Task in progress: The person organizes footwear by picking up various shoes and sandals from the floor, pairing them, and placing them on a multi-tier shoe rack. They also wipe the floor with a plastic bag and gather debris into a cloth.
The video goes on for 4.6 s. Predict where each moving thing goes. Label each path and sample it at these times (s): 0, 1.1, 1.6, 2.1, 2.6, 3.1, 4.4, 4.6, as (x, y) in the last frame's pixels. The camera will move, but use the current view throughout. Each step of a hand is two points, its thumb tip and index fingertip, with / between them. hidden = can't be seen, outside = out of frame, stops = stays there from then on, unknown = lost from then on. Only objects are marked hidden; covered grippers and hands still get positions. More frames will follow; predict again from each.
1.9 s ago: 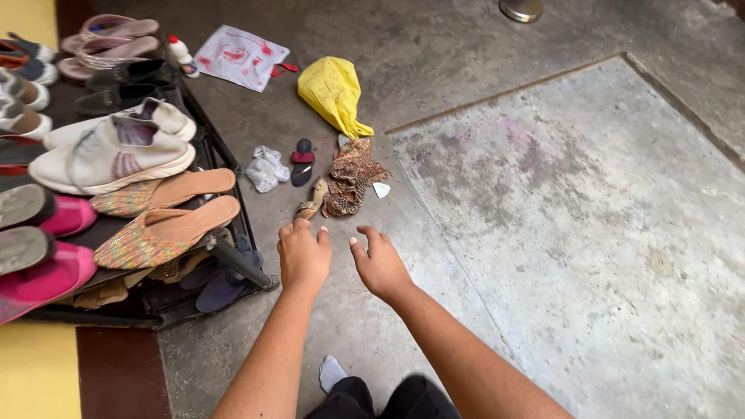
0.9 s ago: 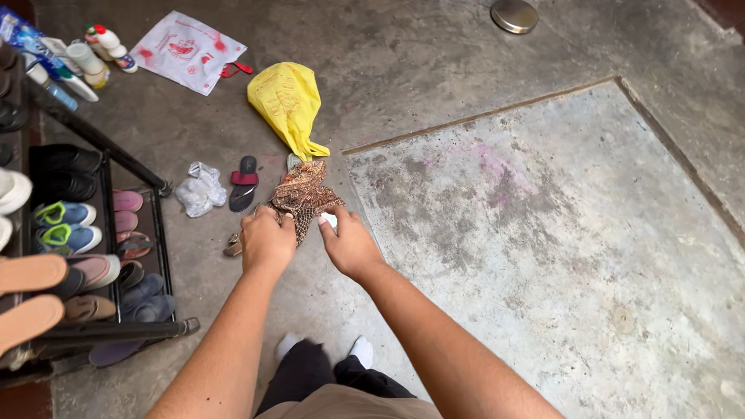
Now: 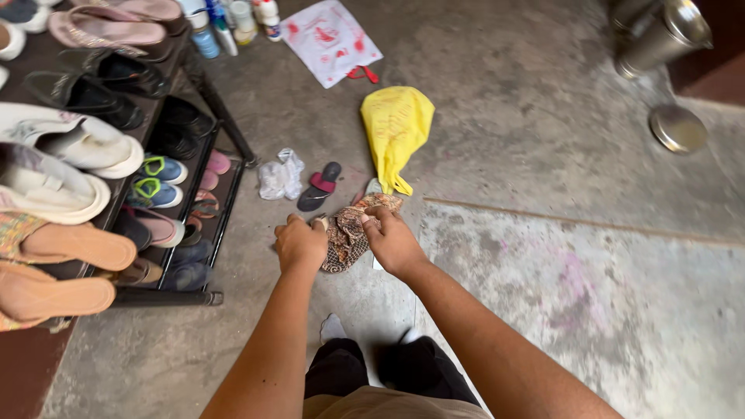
left hand: (319, 220)/(297, 222) (326, 191)/(314, 212) (319, 175)/(304, 194) (324, 107)/(308, 128) (344, 107)/(326, 124) (398, 145)/(380, 162) (362, 201)/(355, 212) (354, 204)/(346, 213)
right hand: (364, 219)/(369, 212) (364, 163)/(360, 165) (339, 152)/(337, 158) (335, 91)/(330, 100) (346, 100)/(340, 107) (385, 136)/(378, 140) (361, 186)/(361, 188) (353, 184)/(354, 186)

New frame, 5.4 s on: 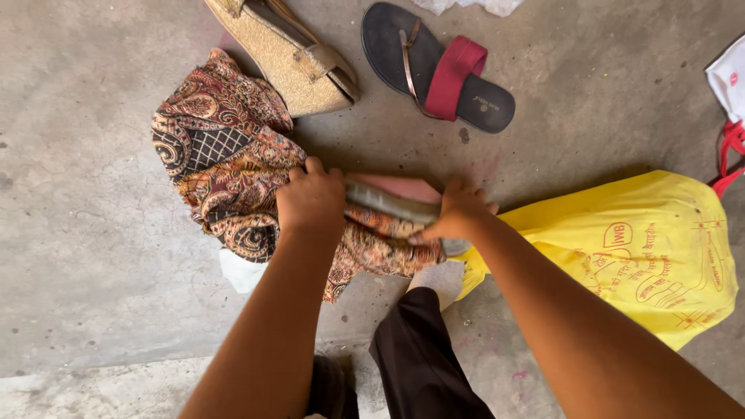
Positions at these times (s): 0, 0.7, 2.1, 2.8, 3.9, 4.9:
pink slide sandal with grey sole: (393, 203) (395, 187) (421, 171) (389, 207) (366, 217) (359, 119)
black flip-flop with maroon strap: (436, 70) (436, 70) (436, 70) (436, 70) (436, 70) (493, 108)
brown patterned cloth: (250, 180) (250, 180) (250, 180) (250, 180) (260, 201) (276, 252)
left hand: (328, 201)/(325, 182) (428, 247)/(349, 215) (426, 201)/(385, 167) (358, 192)/(320, 168) (342, 205)/(328, 182) (398, 155)/(362, 144)
right hand: (414, 247)/(444, 196) (421, 249)/(422, 241) (495, 136)/(462, 134) (405, 224)/(414, 210) (394, 226)/(395, 203) (485, 152)/(520, 124)

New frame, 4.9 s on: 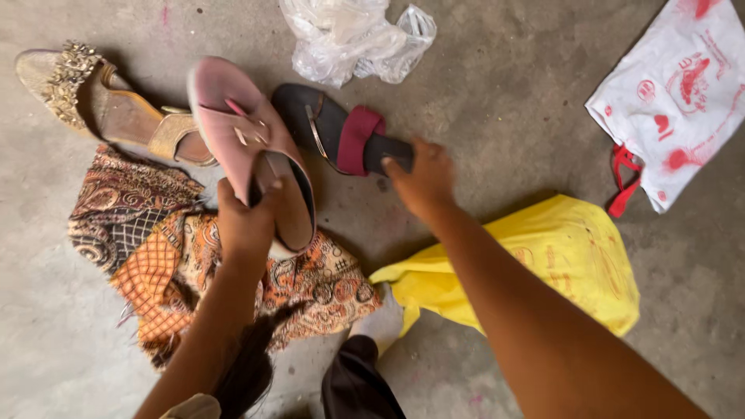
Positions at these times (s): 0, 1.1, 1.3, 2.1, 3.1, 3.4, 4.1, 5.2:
pink slide sandal with grey sole: (250, 151) (264, 221) (28, 225) hidden hidden hidden hidden hidden
black flip-flop with maroon strap: (347, 133) (317, 240) (319, 240) hidden hidden hidden hidden hidden
left hand: (282, 184)/(252, 176) (264, 329)/(197, 252) (118, 398)/outside unknown
right hand: (388, 164)/(417, 132) (316, 291)/(332, 252) (327, 302)/(346, 263) unknown

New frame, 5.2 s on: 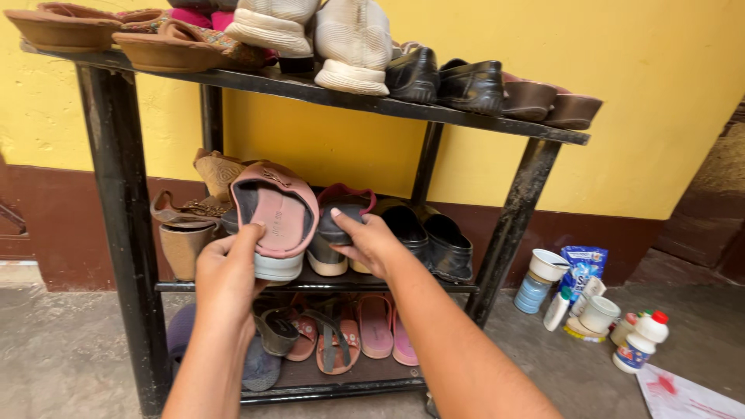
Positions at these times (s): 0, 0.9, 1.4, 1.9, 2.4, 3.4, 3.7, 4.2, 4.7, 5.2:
pink slide sandal with grey sole: (274, 218) (330, 219) (335, 236) (387, 237) (257, 215) (285, 228) (284, 225) (221, 205) (177, 209) (234, 212)
black flip-flop with maroon strap: (342, 212) hidden hidden (321, 209) (323, 210) (409, 224) (403, 219) (414, 216) stops
black flip-flop with maroon strap: (228, 220) (228, 220) (228, 220) (228, 220) (228, 220) (228, 220) (228, 220) (242, 209) (255, 199) (314, 205)
left hand: (258, 226)/(268, 236) (316, 235)/(305, 239) (319, 250)/(318, 254) (347, 232)/(340, 232) (243, 237)/(252, 229) (277, 243)/(285, 236) (275, 241)/(281, 234) (218, 230)/(216, 209) (178, 228)/(188, 213) (226, 229)/(241, 208)
right hand: (337, 211)/(337, 220) (347, 227)/(336, 226) (372, 232)/(336, 235) (410, 235)/(384, 234) (325, 212)/(339, 192) (404, 263)/(399, 224) (392, 257)/(395, 225) (239, 256)/(260, 199) (220, 242)/(229, 214) (309, 227)/(311, 196)

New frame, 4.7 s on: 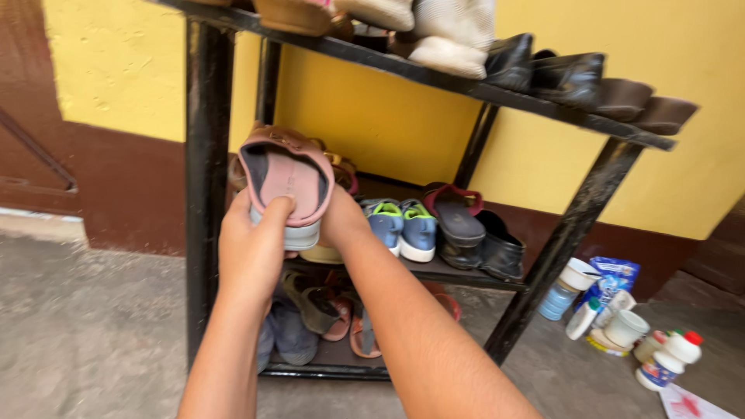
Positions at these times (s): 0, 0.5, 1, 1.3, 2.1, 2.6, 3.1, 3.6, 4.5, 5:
pink slide sandal with grey sole: (286, 184) (337, 187) (362, 197) (307, 196) (357, 195) (367, 192) (363, 196) (337, 181) stops
black flip-flop with maroon strap: (345, 178) (397, 187) (439, 194) (448, 190) (441, 180) (445, 181) (446, 192) (437, 191) stops
black slip-on shoe: (498, 244) (498, 244) (498, 244) (498, 244) (498, 244) (498, 244) (498, 244) (498, 244) (516, 357) (535, 368)
left hand: (287, 201)/(287, 189) (335, 204)/(340, 185) (374, 213)/(349, 204) (337, 200)/(312, 199) (378, 200)/(349, 213) (423, 222)/(385, 189) (420, 235)/(386, 211) (465, 314)/(461, 279) (524, 413)/(511, 383) (532, 417)/(508, 374)
right hand: (294, 220)/(300, 194) (376, 209)/(378, 179) (432, 223)/(424, 194) (446, 229)/(432, 199) (431, 211)/(426, 177) (432, 219)/(426, 178) (434, 245)/(428, 194) (461, 323)/(449, 288) (524, 390)/(530, 386) (522, 382)/(518, 392)

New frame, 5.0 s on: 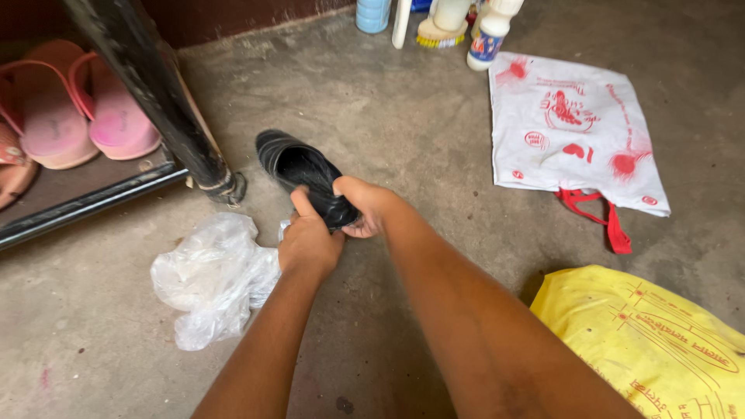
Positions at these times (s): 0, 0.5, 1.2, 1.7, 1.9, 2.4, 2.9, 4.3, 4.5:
black slip-on shoe: (305, 177) (265, 179) outside outside outside hidden hidden outside outside
left hand: (341, 238)/(302, 191) (302, 237)/(237, 174) unknown
right hand: (335, 193)/(339, 205) (258, 164)/(280, 197) unknown

